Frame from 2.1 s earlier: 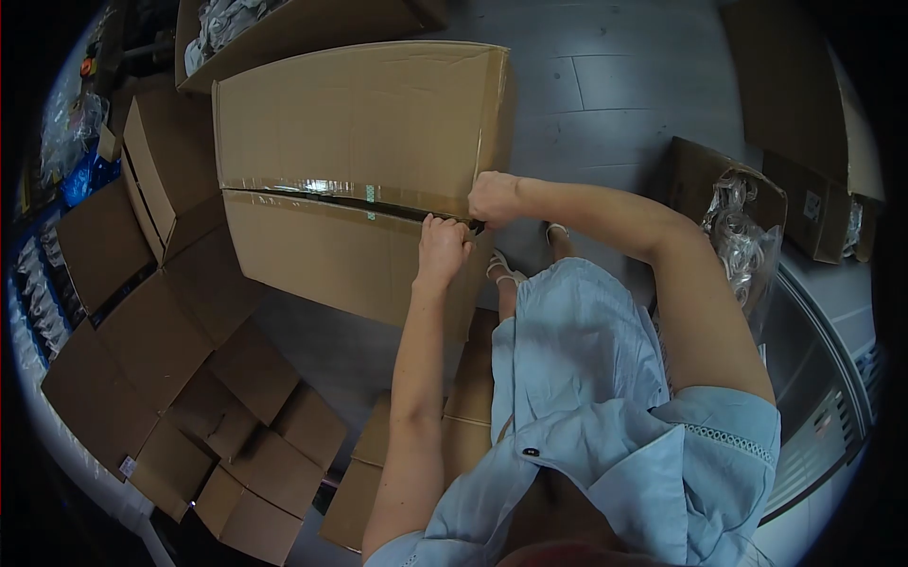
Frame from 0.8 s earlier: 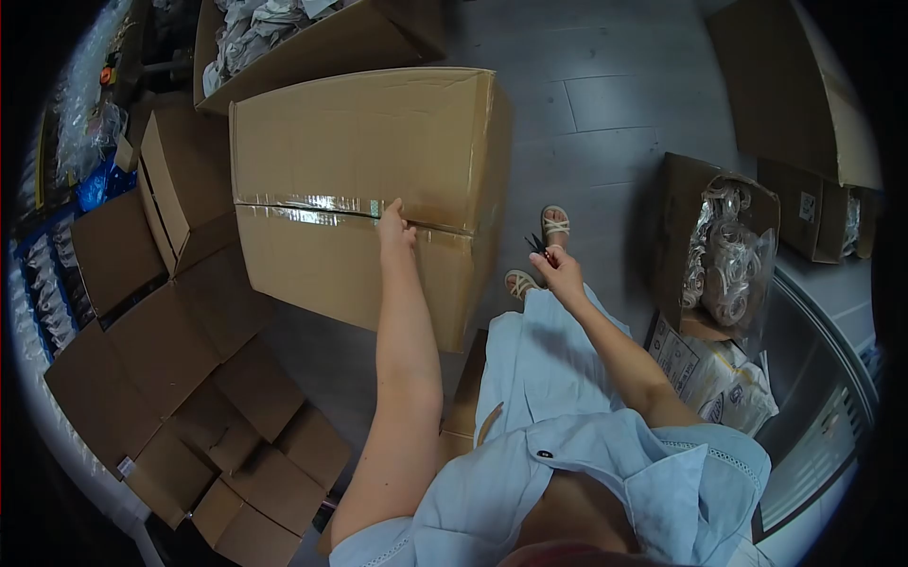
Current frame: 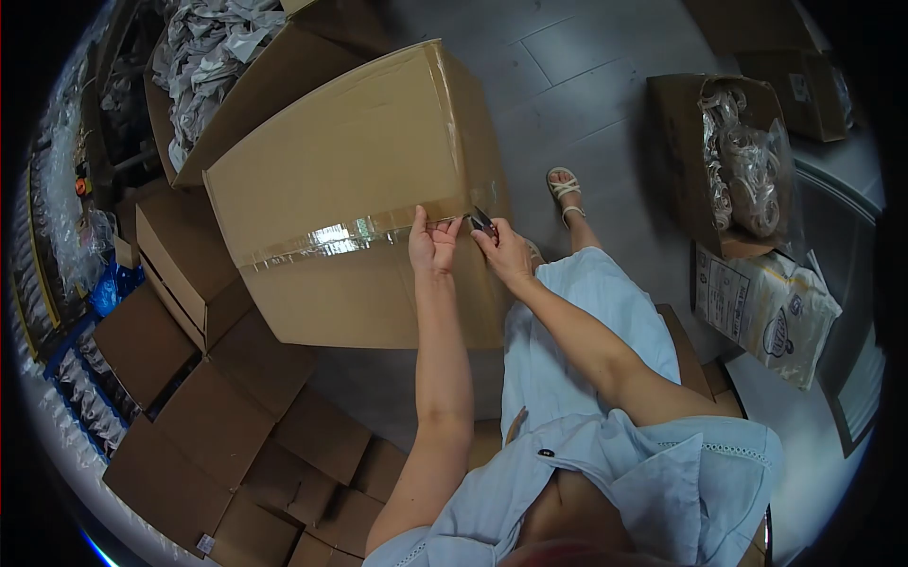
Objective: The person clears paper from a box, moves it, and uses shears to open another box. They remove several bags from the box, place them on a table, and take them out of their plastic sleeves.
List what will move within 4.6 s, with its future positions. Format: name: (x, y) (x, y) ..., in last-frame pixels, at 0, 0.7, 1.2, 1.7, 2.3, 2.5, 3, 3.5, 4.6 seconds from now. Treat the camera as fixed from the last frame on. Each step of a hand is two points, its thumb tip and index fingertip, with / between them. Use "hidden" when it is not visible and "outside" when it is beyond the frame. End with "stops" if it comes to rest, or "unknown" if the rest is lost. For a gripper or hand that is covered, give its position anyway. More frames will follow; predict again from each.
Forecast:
large taped cardboard box: (355, 220) (354, 217) (351, 202) (368, 198) (365, 213) (355, 208) (355, 208) (355, 208) (285, 242)
small red and black shears: (484, 224) (472, 223) (588, 207) (564, 225) (554, 307) (512, 317) (342, 363) (284, 335) (154, 241)
left hand: (415, 207)/(425, 198) (392, 214)/(402, 203) (270, 103)/(251, 91) (385, 248)/(379, 256) (405, 329)/(388, 320) (439, 410)/(433, 403) (481, 429)/(481, 421) (338, 420)/(340, 416) (182, 309)/(183, 301)
right hand: (476, 234)/(490, 230) (470, 232)/(485, 224) (574, 221)/(587, 216) (559, 238)/(571, 230) (545, 315)/(555, 312) (504, 329)/(515, 323) (347, 371)/(349, 361) (282, 339)/(289, 337) (147, 241)/(147, 224)

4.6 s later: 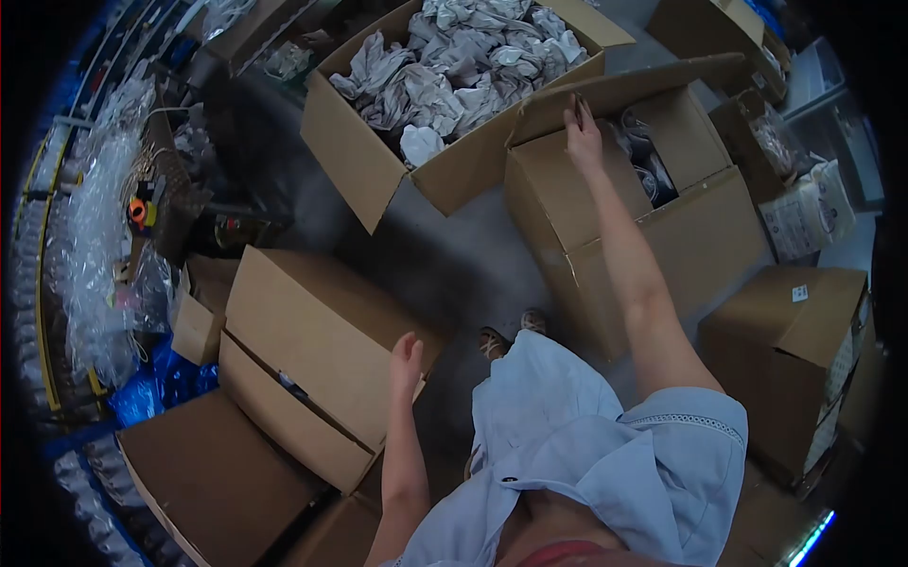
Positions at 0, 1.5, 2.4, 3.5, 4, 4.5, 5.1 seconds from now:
large taped cardboard box: (638, 191) (617, 174) (625, 179) (629, 182) (640, 196) (668, 225) (656, 225)
small red and black shears: (577, 113) (541, 277) (560, 253) (560, 258) (561, 291) (646, 410) (644, 384)
left hand: (419, 342)/(413, 334) (614, 253)/(606, 252) (614, 257)/(609, 259) (614, 259)/(609, 258) (675, 308)/(670, 307) (681, 365)/(695, 365) (598, 274)/(619, 256)
right hand: (567, 109)/(571, 93) (544, 269)/(538, 273) (565, 245)/(553, 247) (565, 251)/(549, 254) (570, 286)/(552, 281) (664, 393)/(653, 404) (614, 384)/(610, 385)

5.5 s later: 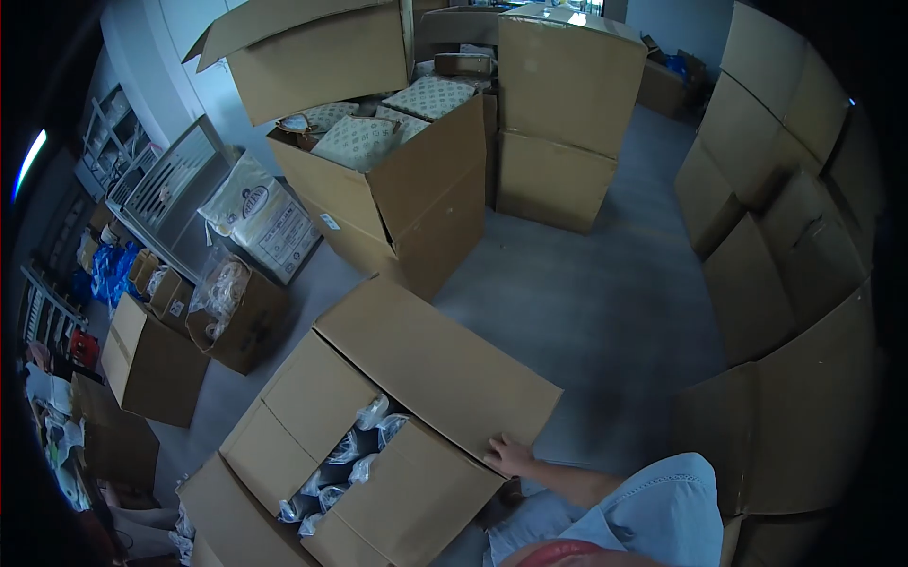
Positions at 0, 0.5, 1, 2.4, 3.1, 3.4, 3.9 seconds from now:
large taped cardboard box: (355, 454) (344, 472) (352, 474) (411, 524) (387, 494) (374, 490) (358, 480)
small red and black shears: (494, 465) (482, 456) (498, 419) (529, 483) (436, 476) (403, 470) (358, 460)
left hand: (406, 519)/(389, 507) outside/(373, 564) outside outside (452, 563)/(462, 561) (448, 553)/(453, 550) (455, 557)/(458, 556)
right hand: (487, 462)/(494, 439) (477, 461)/(488, 430) (495, 425)/(494, 402) (529, 487)/(531, 483) (508, 483)/(508, 478) (505, 503)/(504, 505) (344, 458)/(339, 453)

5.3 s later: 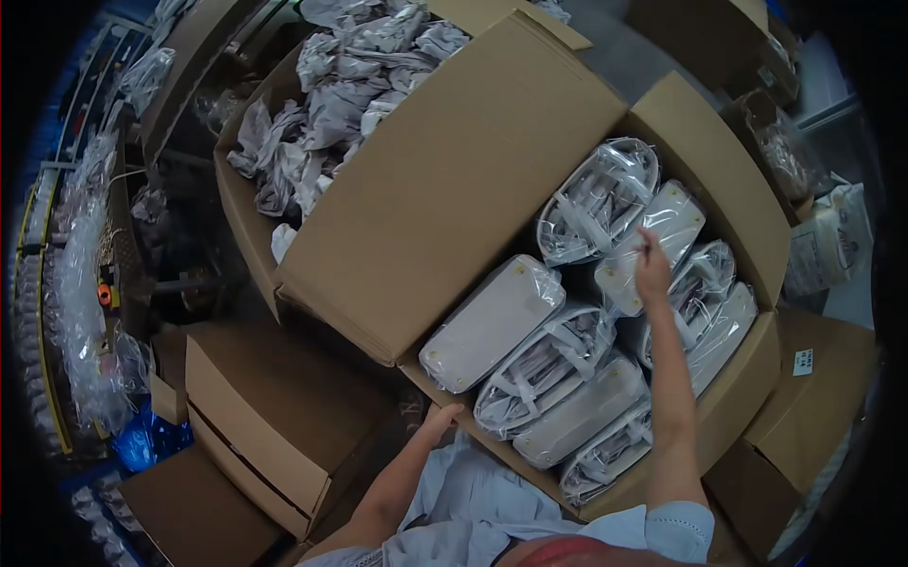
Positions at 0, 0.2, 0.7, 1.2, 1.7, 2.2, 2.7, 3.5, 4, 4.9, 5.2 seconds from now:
large taped cardboard box: (582, 312) (582, 320) (603, 327) (611, 343) (599, 336) (593, 329) (596, 334) (599, 333) (577, 343) (600, 314) (600, 314)
small red and black shears: (643, 245) (570, 337) hidden hidden hidden hidden hidden hidden hidden (304, 376) (343, 361)
plastic-wrapped pale pink handbag: (491, 323) (491, 323) (491, 323) (491, 323) (491, 323) (491, 323) (491, 323) (491, 323) (491, 323) (491, 323) (520, 280)
left hand: (464, 406)/(457, 401) (411, 373)/(362, 345) (368, 287)/(335, 255) (400, 342)/(366, 315) (374, 342)/(360, 338) (397, 269)/(384, 241) (481, 274)/(472, 249) (469, 362)/(465, 333) (463, 260)/(452, 225) (324, 389)/(329, 378) (432, 350)/(440, 315)
right hand: (641, 255)/(639, 229) (573, 343)/(572, 318) (624, 485)/(641, 500) (650, 486)/(662, 488) (664, 466)/(678, 468) (669, 468)/(680, 469) (669, 465)/(679, 469) (657, 462)/(664, 468) (588, 484)/(592, 497) (434, 339)/(438, 329) (450, 339)/(455, 342)

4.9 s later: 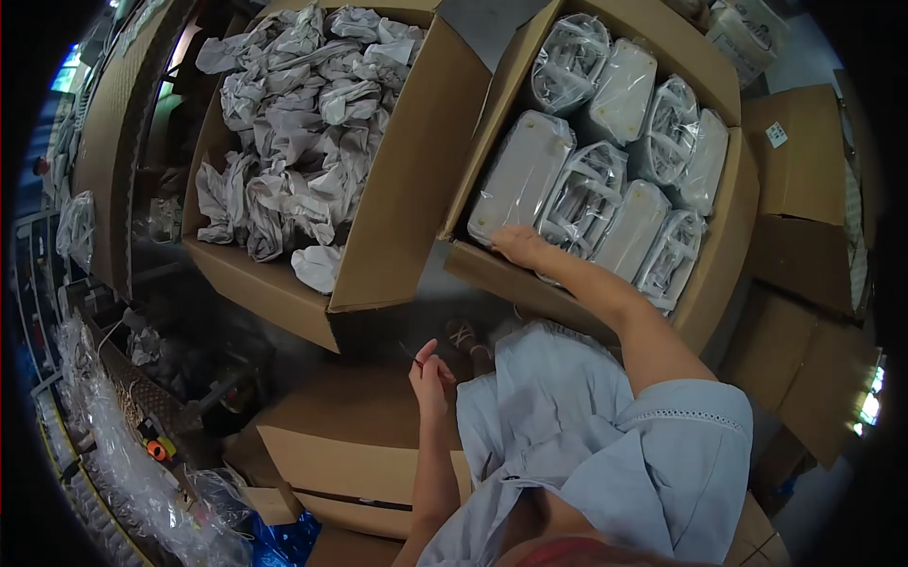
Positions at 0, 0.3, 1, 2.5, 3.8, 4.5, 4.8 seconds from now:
small red and black shears: (413, 357) (443, 314) (518, 203) hidden outside (108, 510) (74, 462)
plastic-wrapped pale pink handbag: (521, 177) (539, 161) (547, 158) (160, 562) outside (91, 435) (76, 401)
plastic-wrapped pale blue handbag: (582, 201) (582, 201) (582, 218) (662, 192) (186, 321) (96, 233) (89, 209)
plastic-wrapped off-white handbag: (621, 91) (621, 91) (626, 88) outside (109, 241) (56, 150) hidden
left hand: (439, 355)/(435, 343) (516, 246)/(508, 210) (533, 196)/(536, 209) unknown
right hand: (498, 253)/(496, 244) (522, 232)/(525, 234) (621, 157)/(630, 149) (824, 81)/(804, 72) (37, 312)/(48, 315) unknown

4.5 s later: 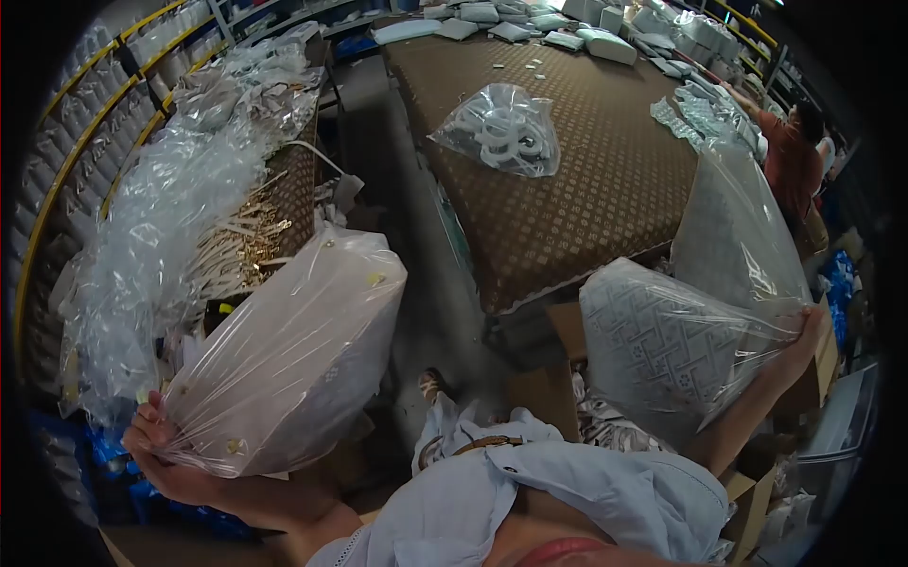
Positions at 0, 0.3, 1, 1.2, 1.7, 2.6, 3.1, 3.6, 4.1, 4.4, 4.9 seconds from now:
small red and black shears: (140, 462) (140, 208) (317, 3) outside (473, 25) (485, 90) (492, 87) (503, 82) (539, 367) (555, 435) (613, 496)
plastic-wrapped pale pink handbag: (291, 354) (296, 225) (382, 52) (421, 44) (456, 18) (467, 36) (467, 36) hidden hidden hidden hidden
plastic-wrapped pale blue handbag: (660, 347) (652, 284) (611, 87) (578, 99) (567, 119) (570, 98) (570, 98) (570, 98) (570, 98) (570, 98) hidden
plastic-wrapped off-white handbag: (735, 234) (718, 162) (675, 49) (596, 40) (517, 65) (526, 56) (526, 56) (526, 56) hidden hidden hidden
clear bag of coiled white straps: (499, 130) (499, 130) (499, 130) (499, 130) (499, 130) (505, 115) (513, 97) (516, 84) (545, 157) hidden hidden
left hand: (129, 443)/(151, 447) (157, 200)/(171, 206) (329, 1)/(337, 8) outside (483, 20)/(480, 23) (491, 90)/(499, 90) (495, 114)/(503, 108) (515, 102)/(532, 98) (535, 383)/(539, 387) (554, 447)/(554, 440) (616, 508)/(605, 503)
right hand: (820, 313)/(806, 310) (791, 176)/(776, 178) outside (519, 31)/(520, 28) (485, 69)/(486, 70) (533, 144)/(538, 155) (498, 119)/(522, 125) (479, 331)/(482, 339) (410, 446)/(413, 450) (465, 516)/(466, 518) outside

